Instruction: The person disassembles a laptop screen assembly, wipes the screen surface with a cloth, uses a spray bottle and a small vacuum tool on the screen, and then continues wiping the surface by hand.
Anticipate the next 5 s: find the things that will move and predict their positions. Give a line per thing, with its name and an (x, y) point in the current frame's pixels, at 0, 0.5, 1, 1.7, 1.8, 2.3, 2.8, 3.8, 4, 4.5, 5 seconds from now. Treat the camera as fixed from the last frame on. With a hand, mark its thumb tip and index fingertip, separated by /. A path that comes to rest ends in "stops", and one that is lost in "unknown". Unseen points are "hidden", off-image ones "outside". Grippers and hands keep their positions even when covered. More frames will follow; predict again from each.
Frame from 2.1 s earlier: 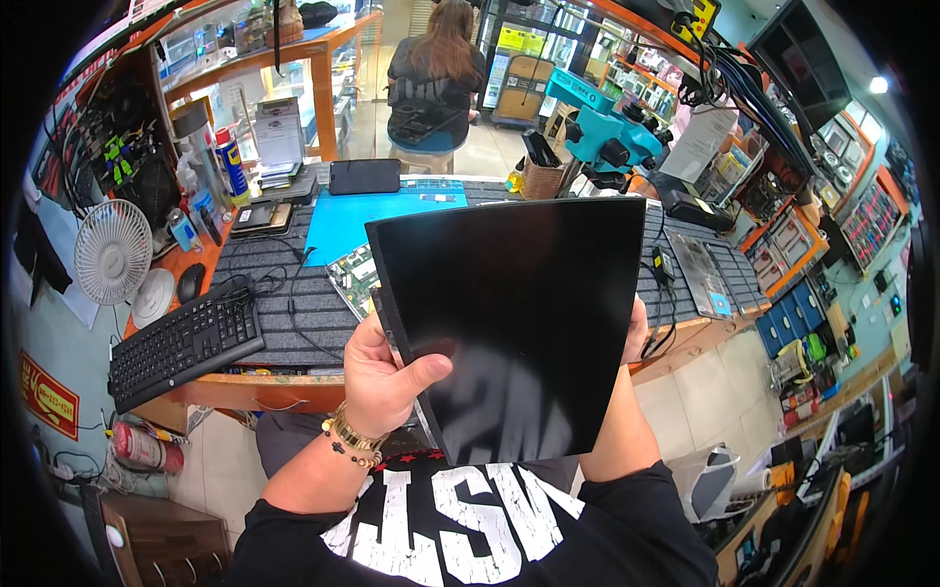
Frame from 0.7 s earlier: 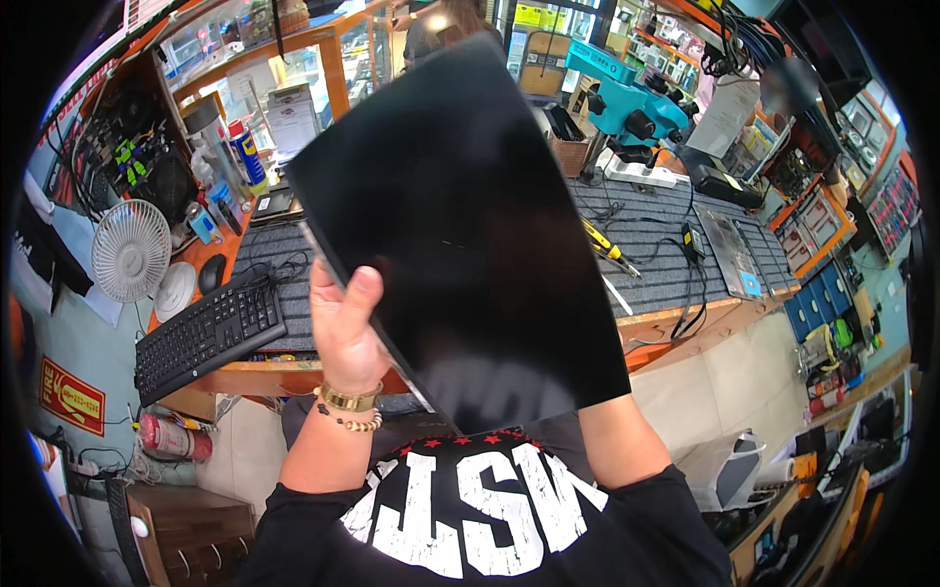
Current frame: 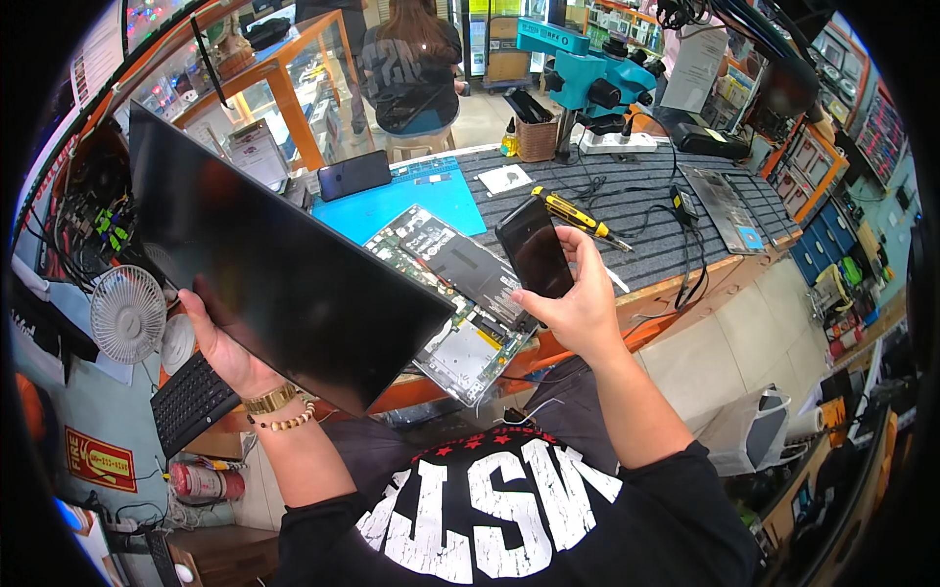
bare black LCD panel: (272, 271) (276, 252) (286, 193) (322, 191) (323, 191) (323, 190) (324, 193) (324, 188) (319, 194) (345, 185) (528, 246)
black smartphone: (535, 249) (530, 239) (544, 223) (518, 199) (515, 198) (510, 192) (509, 187) (489, 121) (480, 122) (478, 131) (478, 131)
left hand: (183, 300)/(202, 271) (182, 278)/(199, 247) (199, 227)/(216, 200) (226, 221)/(247, 197) (225, 221)/(247, 197) (222, 224)/(245, 197) (222, 225)/(241, 198) (225, 224)/(243, 199) (220, 227)/(236, 202) (241, 214)/(255, 189) (297, 228)/(340, 227)
right hand: (519, 293)/(555, 232) (521, 282)/(564, 207) (528, 259)/(569, 201) (515, 235)/(538, 184) (512, 234)/(533, 183) (506, 227)/(527, 177) (503, 221)/(526, 171) (470, 138)/(516, 103) (463, 140)/(509, 106) (467, 144)/(423, 146) (634, 268)/(607, 256)

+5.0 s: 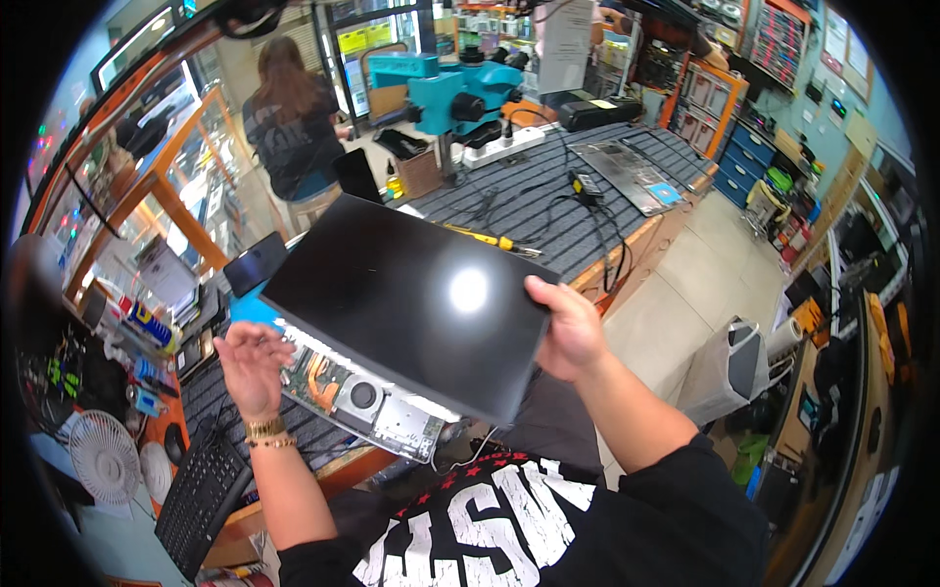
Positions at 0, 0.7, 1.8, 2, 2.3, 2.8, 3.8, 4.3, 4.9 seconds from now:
bare black LCD panel: (411, 305) (645, 180) (610, 187) stops
black cable: hidden (285, 448) (270, 461) (244, 472) (288, 572) hidden hidden hidden hidden
left hand: (209, 347)/(246, 333) (250, 429)/(249, 435) (234, 377)/(240, 368) (208, 406)/(208, 395) (260, 556)/(252, 545) (318, 580)/(305, 574) (335, 464)/(275, 426) (386, 484)/(329, 452) (389, 469)/(350, 416)
right hand: (531, 282)/(501, 279) (699, 207)/(683, 200) (662, 217)/(662, 211) (593, 282)/(587, 267) (502, 346)/(498, 318) (469, 350)/(475, 321) (427, 299)/(450, 285) (409, 313)/(407, 282) (397, 451)/(395, 446)

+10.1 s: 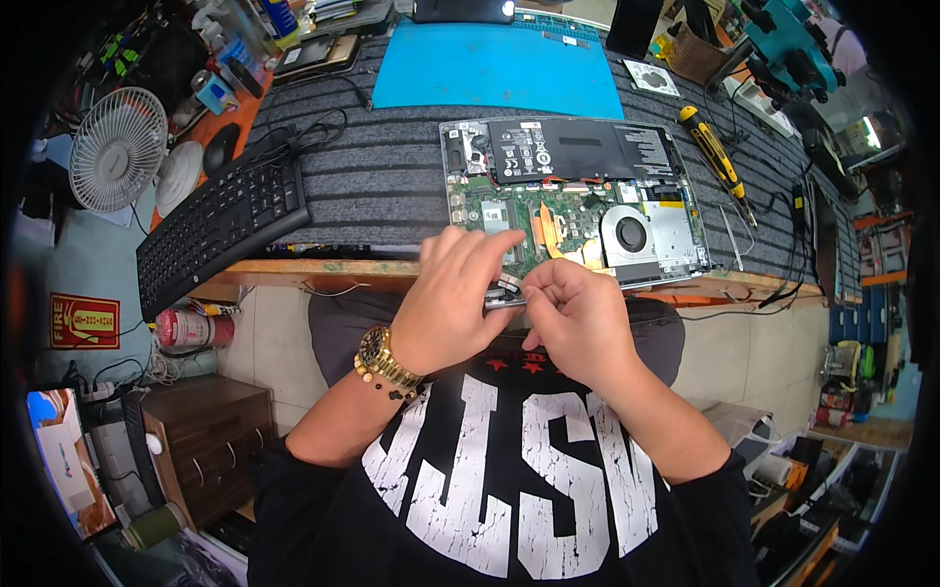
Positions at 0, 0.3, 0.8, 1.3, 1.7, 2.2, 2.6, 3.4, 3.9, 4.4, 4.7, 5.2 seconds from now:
left hand: (506, 305)/(524, 237) (506, 305)/(524, 237) (505, 306)/(526, 238) (505, 308)/(527, 237) (504, 307)/(527, 239) (502, 306)/(523, 239) (502, 306)/(522, 241) (463, 253)/(441, 218) (469, 200)/(447, 197) (474, 140)/(432, 170) (475, 139)/(433, 169) (433, 148)/(434, 161)
right hand: (529, 292)/(528, 297) (528, 293)/(527, 298) (531, 294)/(531, 296) (530, 296)/(531, 295) (529, 297)/(531, 296) (530, 297)/(532, 300) (532, 296)/(532, 302) (725, 192)/(730, 183) (693, 205)/(699, 220) (690, 252)/(700, 272) (682, 245)/(689, 265) (696, 248)/(692, 265)

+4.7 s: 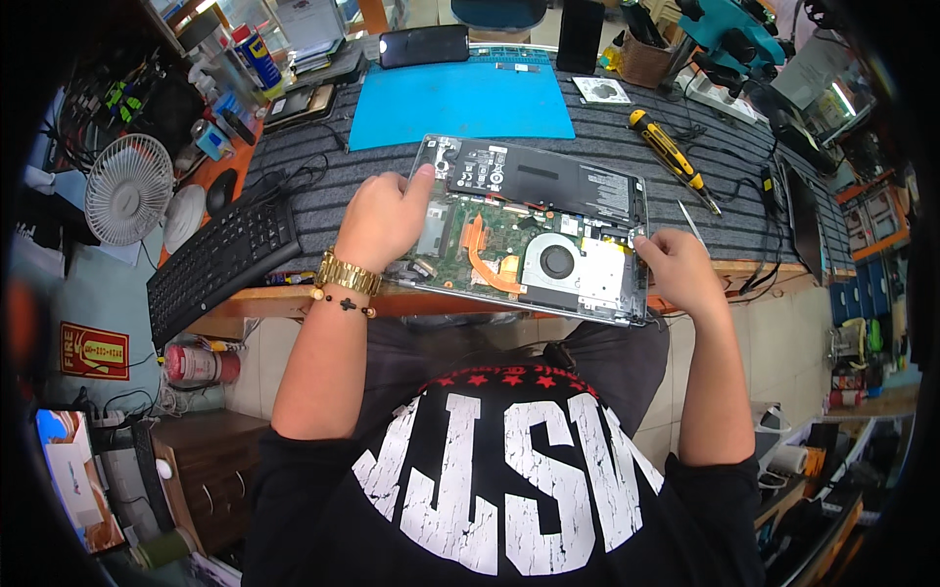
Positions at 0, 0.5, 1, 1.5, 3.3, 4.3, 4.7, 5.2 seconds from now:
laptop base with exposed motherboard: (526, 227) (524, 221) (530, 206) (536, 205) (713, 200) (765, 193) (757, 188) (759, 188)
silver laptop lid with screen: hidden hidden hidden hidden (583, 236) (583, 236) (557, 220) (561, 234)
left hand: (434, 170)/(405, 200) (402, 182)/(406, 194) (391, 188)/(396, 169) (370, 195)/(373, 169) (429, 120)/(483, 124) (500, 319)/(525, 328) (497, 293)/(520, 314) (485, 304)/(507, 304)
right hand: (641, 243)/(654, 262) (656, 244)/(656, 261) (672, 246)/(668, 257) (680, 254)/(677, 260) (794, 277)/(783, 238) (786, 238)/(786, 233) (787, 245)/(777, 246) (784, 258)/(787, 256)

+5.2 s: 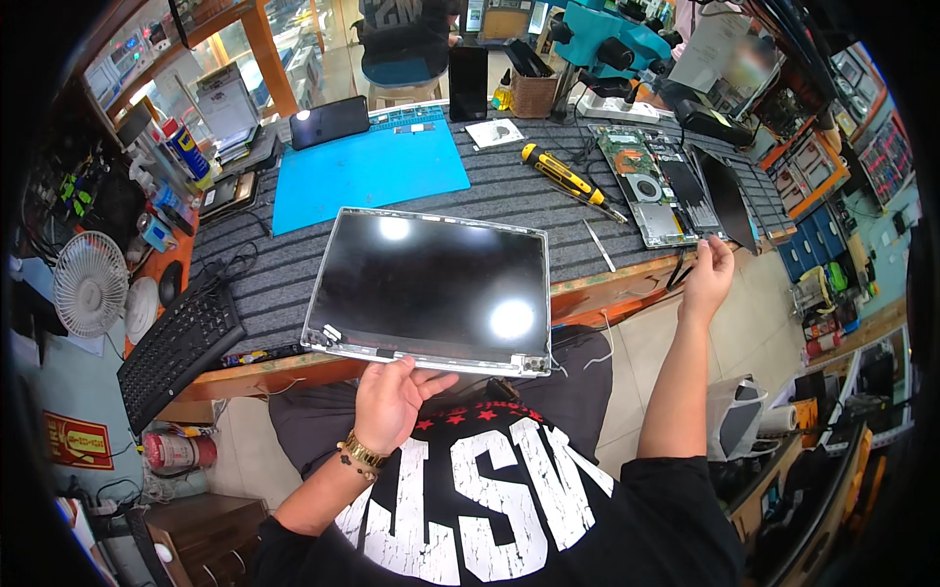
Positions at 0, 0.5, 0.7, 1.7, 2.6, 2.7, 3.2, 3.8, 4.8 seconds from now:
silver laptop lid with screen: (433, 289) (449, 287) (467, 280) (351, 195) (423, 219) (450, 233) (448, 273) (451, 284) (445, 281)
left hand: (408, 358)/(427, 354) (350, 318)/(377, 302) (364, 275)/(396, 266) (362, 209)/(423, 192) (353, 213)/(404, 211) (354, 215)/(398, 219) (376, 248)/(377, 258) (380, 257)/(368, 274) (382, 303)/(375, 279)
right hand: (700, 241)/(705, 238) (561, 264)/(546, 243) (537, 276)/(537, 258) (451, 303)/(383, 192) (466, 253)/(466, 200) (501, 234)/(509, 212) (515, 263)/(516, 270) (518, 269)/(542, 280) (516, 235)/(525, 253)

